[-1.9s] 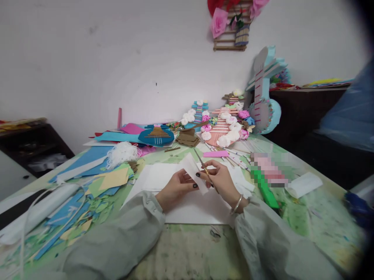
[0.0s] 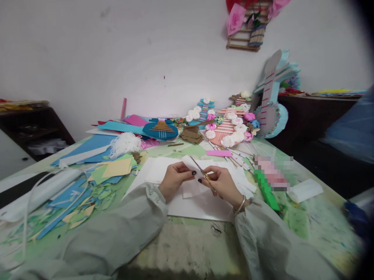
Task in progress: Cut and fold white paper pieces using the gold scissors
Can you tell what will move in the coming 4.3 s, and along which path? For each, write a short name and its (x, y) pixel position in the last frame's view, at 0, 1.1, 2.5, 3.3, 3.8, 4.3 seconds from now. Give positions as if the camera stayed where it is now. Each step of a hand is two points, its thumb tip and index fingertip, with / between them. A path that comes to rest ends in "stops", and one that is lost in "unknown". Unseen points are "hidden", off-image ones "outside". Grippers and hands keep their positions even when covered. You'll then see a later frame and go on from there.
gold scissors: (206, 177) (209, 177) (209, 173) (208, 174) (211, 171) (211, 170)
white paper sheet: (195, 169) (195, 181) (199, 181) (196, 181) (188, 180) (188, 181)
left hand: (197, 173)/(196, 167) (192, 166)/(192, 164) (200, 176)/(200, 173) (192, 165)/(189, 166) (184, 159)/(181, 149) (184, 162)/(184, 161)
right hand: (199, 180)/(202, 177) (201, 174)/(201, 175) (199, 179)/(202, 172) (201, 180)/(202, 173) (204, 176)/(204, 171) (205, 176)/(205, 169)

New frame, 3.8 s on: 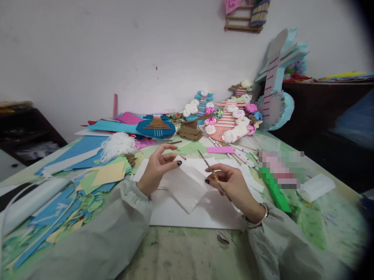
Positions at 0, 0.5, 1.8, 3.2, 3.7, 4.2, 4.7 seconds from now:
gold scissors: (214, 173) (214, 173) (216, 187) (214, 191) stops
white paper sheet: (188, 185) (188, 186) (182, 180) (181, 187) (181, 189) stops
left hand: (183, 162)/(179, 150) (183, 165)/(182, 164) (173, 151)/(171, 152) (186, 175)/(172, 165) (186, 177)/(172, 167) stops
right hand: (206, 181)/(205, 173) (207, 180)/(207, 171) (223, 178)/(204, 200) (218, 187)/(199, 201) (220, 189)/(199, 202) (221, 190)/(204, 206) (223, 192)/(200, 203)

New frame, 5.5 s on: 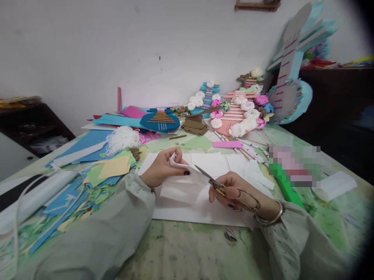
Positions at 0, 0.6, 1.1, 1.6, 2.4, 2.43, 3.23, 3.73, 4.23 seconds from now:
white paper sheet: (185, 184) (183, 177) (187, 183) (193, 187) (196, 184) (196, 185) (198, 189) stops
left hand: (191, 173)/(175, 163) (186, 164)/(180, 153) (191, 171)/(187, 158) (195, 176)/(193, 162) (189, 166)/(189, 165) (190, 167)/(189, 166) (193, 173)/(193, 172) (187, 167)/(192, 172) (193, 174)/(196, 174)
right hand: (228, 191)/(211, 202) (223, 190)/(210, 189) (221, 191)/(204, 176) (228, 189)/(204, 177) (229, 185)/(206, 176) (229, 185)/(206, 176) (221, 191)/(203, 180) (220, 192)/(204, 179) (228, 187)/(203, 180)

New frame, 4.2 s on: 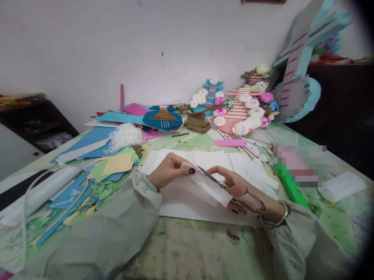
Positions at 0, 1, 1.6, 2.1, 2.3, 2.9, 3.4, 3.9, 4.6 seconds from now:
gold scissors: (226, 189) (222, 188) (221, 187) (221, 186) (222, 186) (221, 182) (245, 159) (246, 158) (253, 156)
white paper sheet: (203, 188) (204, 194) (205, 198) (204, 200) (204, 200) (203, 203) (177, 194) (174, 166) (166, 163)
left hand: (196, 171)/(200, 172) (202, 182)/(202, 184) (204, 184)/(207, 185) (204, 183)/(203, 186) (203, 184)/(203, 186) (205, 187)/(205, 188) (175, 172)/(183, 166) (173, 151)/(178, 153) (182, 148)/(191, 146)
right hand: (233, 186)/(206, 178) (217, 191)/(204, 177) unknown

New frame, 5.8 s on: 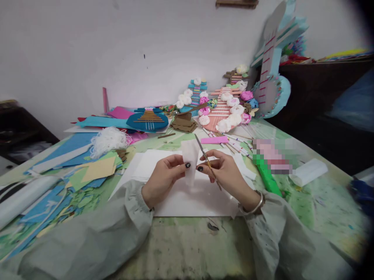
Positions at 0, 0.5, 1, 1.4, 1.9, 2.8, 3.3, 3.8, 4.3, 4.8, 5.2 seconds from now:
gold scissors: (208, 162) (197, 175) (204, 178) (205, 176) (203, 175) (203, 177) (203, 181) (207, 185) (205, 185) stops
white paper sheet: (191, 161) (185, 168) (189, 192) (186, 189) (187, 186) (170, 171) (171, 178) (172, 184) (171, 187) (171, 191) (171, 187)
left hand: (192, 166)/(191, 162) (188, 173)/(186, 167) (181, 172)/(185, 147) (179, 166)/(180, 167) (185, 173)/(190, 167) (168, 151)/(170, 151) (170, 163)/(169, 161) (173, 173)/(165, 171) (171, 178)/(163, 173) (173, 185)/(161, 179) (172, 181)/(160, 176)
right hand: (197, 168)/(201, 162) (186, 188)/(189, 175) (190, 187)/(190, 181) (190, 182)/(195, 178) (189, 180)/(195, 179) (212, 164)/(188, 193) (215, 177)/(194, 190) (209, 187)/(197, 185) (223, 180)/(198, 188) (217, 183)/(198, 194) (216, 186)/(201, 191)

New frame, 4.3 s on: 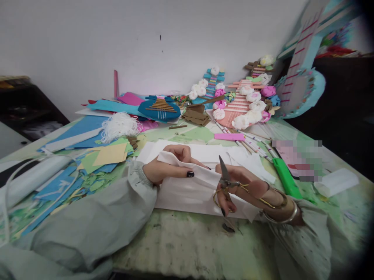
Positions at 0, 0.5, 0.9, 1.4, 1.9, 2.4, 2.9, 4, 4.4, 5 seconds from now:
white paper sheet: (189, 182) (189, 187) (188, 182) (184, 178) (192, 182) (193, 179) (196, 178) (202, 184) (200, 180) (203, 192)
left hand: (194, 173)/(181, 167) (198, 182)/(181, 173) (193, 177)/(178, 170) (186, 172)/(182, 165) (195, 173)/(192, 168) (195, 169)/(191, 166) (186, 161)/(190, 161) (195, 171)/(194, 169) (194, 169)/(192, 167) (198, 178)/(199, 175)
right hand: (259, 184)/(220, 187) (251, 186)/(220, 193) (246, 189)/(221, 190) (242, 189)/(223, 189) (232, 191)/(216, 187) (239, 190)/(221, 180) (229, 188)/(218, 177) (224, 187)/(216, 180) (226, 191)/(216, 177) (228, 190)/(211, 179)

